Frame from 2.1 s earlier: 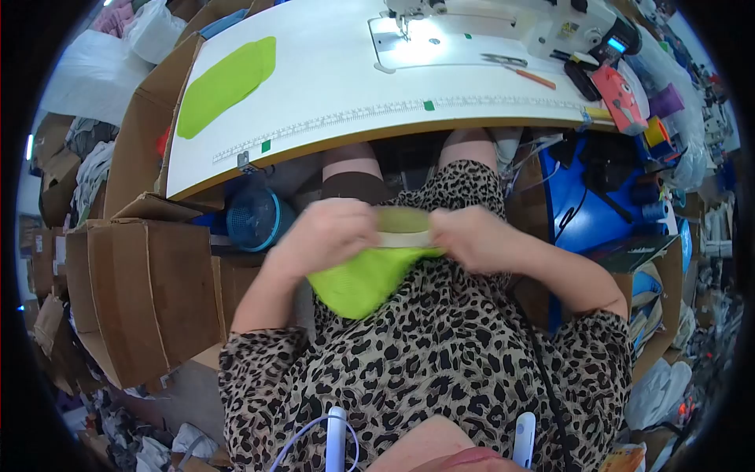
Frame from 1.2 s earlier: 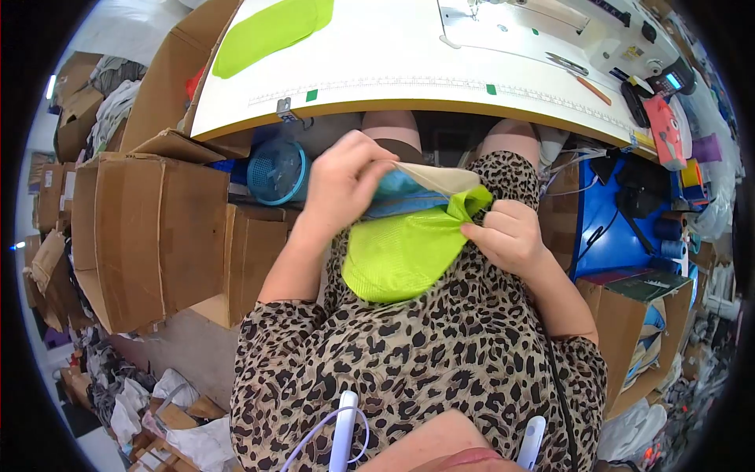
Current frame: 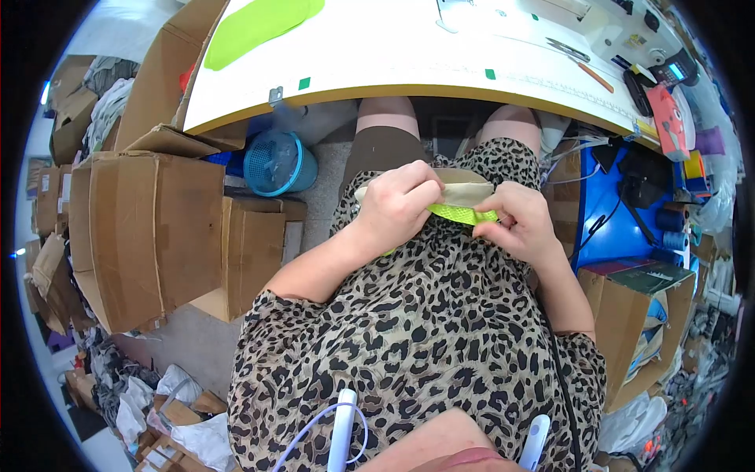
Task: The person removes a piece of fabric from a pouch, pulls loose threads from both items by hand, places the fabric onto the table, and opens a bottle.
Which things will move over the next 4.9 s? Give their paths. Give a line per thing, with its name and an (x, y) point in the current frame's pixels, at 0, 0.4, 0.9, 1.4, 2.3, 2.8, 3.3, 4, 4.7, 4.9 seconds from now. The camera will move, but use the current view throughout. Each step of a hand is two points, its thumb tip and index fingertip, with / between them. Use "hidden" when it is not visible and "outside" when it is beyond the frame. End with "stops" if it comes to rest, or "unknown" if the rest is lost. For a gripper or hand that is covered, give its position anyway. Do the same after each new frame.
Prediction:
lime green fabric piece: (448, 214) (443, 209) (445, 197) (455, 212) (400, 242) (392, 180) (437, 184) (370, 177) (403, 195) (411, 182)
beige pouch with blue lining: (451, 189) (450, 181) (445, 176) (455, 186) (367, 180) (433, 151) (447, 170) (397, 134) (420, 153) (431, 156)
left hand: (428, 195)/(431, 198) (432, 193)/(429, 195) (422, 184)/(419, 185) (432, 194)/(430, 195) (436, 188)/(434, 186) (381, 155)/(396, 128) (444, 181)/(456, 156) (351, 128)/(358, 111) (393, 153)/(410, 124) (412, 173)/(431, 135)
right hand: (477, 222)/(487, 215) (461, 203)/(464, 199) (483, 186)/(486, 182) (471, 207)/(457, 165) (457, 206)/(458, 202) (513, 174)/(509, 164) (468, 173)/(466, 193) (533, 155)/(531, 135) (448, 184)/(457, 156) (456, 167)/(455, 161)

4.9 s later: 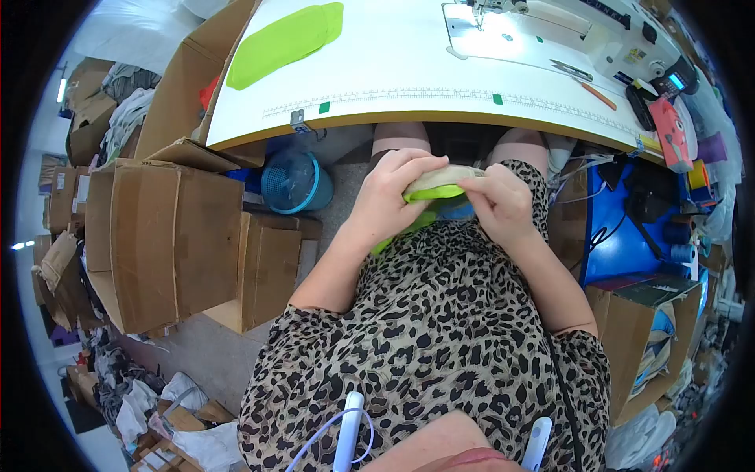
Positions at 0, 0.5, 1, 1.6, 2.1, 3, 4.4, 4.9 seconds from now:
lime green fabric piece: (422, 203) (427, 212) (443, 230) outside (368, 84) stops
beige pouch with blue lining: (441, 179) (447, 177) (416, 173) (329, 193) (386, 186) (406, 188) (392, 186) (382, 166)
left hand: (424, 195)/(441, 159) (435, 182)/(441, 165) (396, 160)/(396, 148) (280, 177)/(284, 168) (353, 160)/(357, 142) (382, 171)/(387, 150) (330, 159)/(339, 145) (308, 152)/(322, 138)
right hand: (464, 189)/(463, 184) (463, 194)/(467, 192) (485, 200)/(483, 199) (428, 6)/(431, 0) (425, 145)/(415, 125) (445, 168)/(445, 157) (466, 180)/(464, 175) (487, 171)/(479, 166)

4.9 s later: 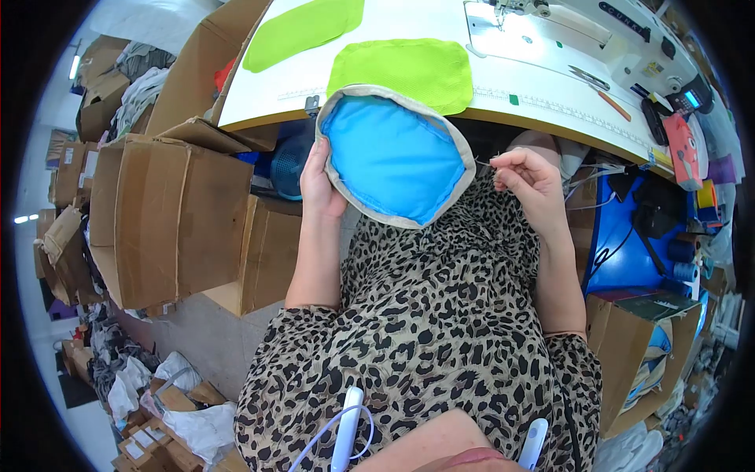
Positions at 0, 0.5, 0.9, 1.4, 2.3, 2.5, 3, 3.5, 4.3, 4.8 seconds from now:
lime green fabric piece: (402, 72) (402, 72) (402, 72) (402, 72) (402, 72) (402, 72) (402, 72) (402, 72) (405, 79) (457, 172)
beige pouch with blue lining: (394, 157) (396, 137) (408, 133) (441, 146) (456, 167) (459, 166) (435, 158) (272, 61) (290, 62) (290, 62)
bunch of loose beige threads: (491, 165) (482, 171) (471, 189) (466, 180) (453, 185) (468, 182) (507, 173) (524, 169) (522, 171) (499, 139)
left hand: (321, 138)/(336, 125) (326, 142)/(350, 131) (342, 138)/(354, 119) (390, 152)/(386, 127) (413, 162)/(415, 142) (421, 169)/(420, 144) (373, 148)/(379, 127) (231, 105)/(238, 86) (439, 108)/(442, 95) (462, 184)/(474, 160)
right hand: (500, 170)/(492, 163) (487, 187)/(480, 176) (470, 192)/(468, 180) (472, 183)/(468, 186) (458, 198)/(452, 191) (446, 204)/(442, 198) (517, 179)/(514, 183) (537, 172)/(531, 172) (530, 173)/(524, 171) (489, 160)/(489, 152)

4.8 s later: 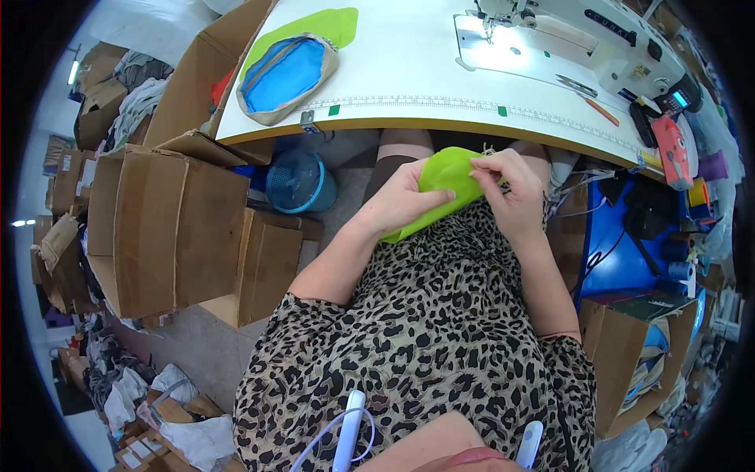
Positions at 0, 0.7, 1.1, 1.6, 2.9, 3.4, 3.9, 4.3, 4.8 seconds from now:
lime green fabric piece: (446, 184) (458, 196) (447, 193) (443, 199) (452, 193) (451, 197) (451, 209) (439, 190) (447, 204)
bunch of loose beige threads: (487, 151) (496, 155) (466, 170) (459, 187) (498, 160) (481, 162) (470, 184) (519, 159) (474, 155)
left hand: (452, 195)/(463, 172) (451, 207)/(459, 186) (454, 202)/(440, 190) (454, 206)/(451, 191) (434, 205)/(452, 188) (418, 204)/(444, 179) (425, 218)/(453, 192) (389, 187)/(425, 161) (391, 194)/(433, 174)
right hand: (477, 171)/(477, 163) (495, 173)/(495, 167) (462, 189)/(461, 183) (467, 189)/(468, 185) (503, 174)/(505, 171) (481, 178)/(480, 170) (479, 189)/(477, 183) (529, 164)/(524, 160) (474, 172)/(470, 165)

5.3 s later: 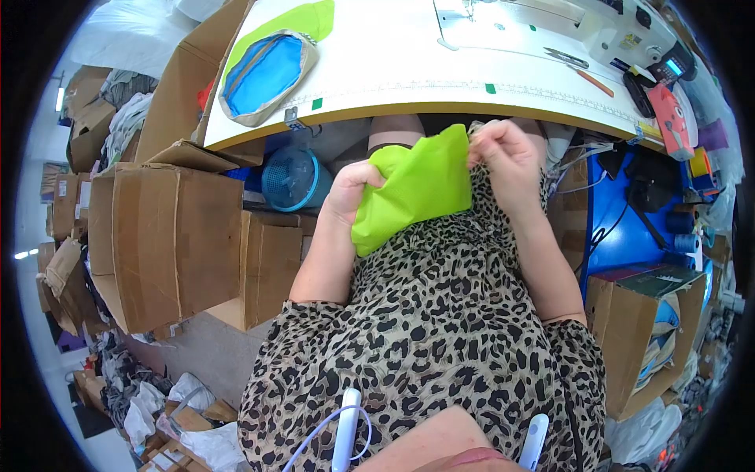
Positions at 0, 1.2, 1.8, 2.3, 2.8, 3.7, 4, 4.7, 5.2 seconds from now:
lime green fabric piece: (415, 185) (429, 169) (425, 193) (406, 176) (403, 188) (398, 190) (397, 189) (390, 176) (417, 172)
bunch of loose beige threads: (474, 132) (479, 111) (459, 118) (488, 123) (468, 122) (474, 112) (447, 116) (461, 116) (471, 117)
left hand: (379, 181)/(420, 160) (437, 154)/(440, 134) (431, 163)/(433, 145) (394, 156)/(415, 132) (382, 165)/(413, 139) (359, 165)/(407, 141) (350, 166)/(398, 139) (292, 160)/(331, 148) (415, 159)/(422, 133)
right hand: (477, 140)/(474, 142) (475, 125)/(479, 122) (462, 141)/(460, 134) (497, 127)/(495, 123) (468, 139)/(467, 137) (493, 116)/(490, 115) (456, 124)/(456, 128) (456, 132)/(457, 134) (469, 135)/(469, 134)

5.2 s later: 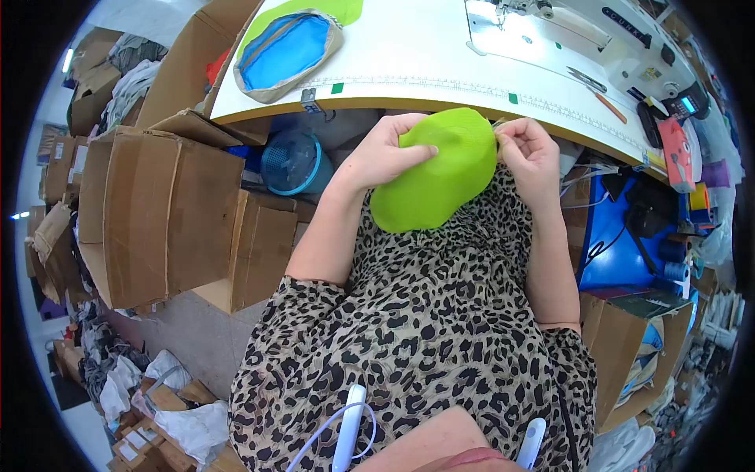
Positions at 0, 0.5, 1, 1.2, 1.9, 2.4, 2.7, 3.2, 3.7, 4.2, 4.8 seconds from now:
lime green fabric piece: (439, 171) (436, 184) (440, 191) (437, 195) (439, 181) (440, 178) (445, 178) (450, 184) (436, 174) (439, 183) (437, 175)
bunch of loose beige threads: (499, 124) (491, 117) (496, 120) (479, 120) (529, 125) (503, 127) (496, 127) (489, 127) (488, 128) (480, 121) (485, 129)
left hand: (441, 157)/(449, 132) (446, 158)/(458, 140) (452, 154)/(454, 140) (458, 161)/(454, 144) (426, 139)/(439, 124) (435, 126)/(440, 110) (444, 129)/(439, 128) (455, 143)/(438, 146) (424, 119)/(431, 112) (444, 138)/(432, 141) (417, 119)/(424, 110)
right hand: (494, 142)/(495, 141) (479, 139)/(481, 133) (496, 136)/(499, 129) (470, 144)/(472, 137) (533, 130)/(534, 126) (499, 147)/(501, 145) (489, 142)/(493, 140) (484, 142)/(487, 140) (482, 143)/(486, 144) (476, 137)/(477, 131) (481, 146)/(482, 140)

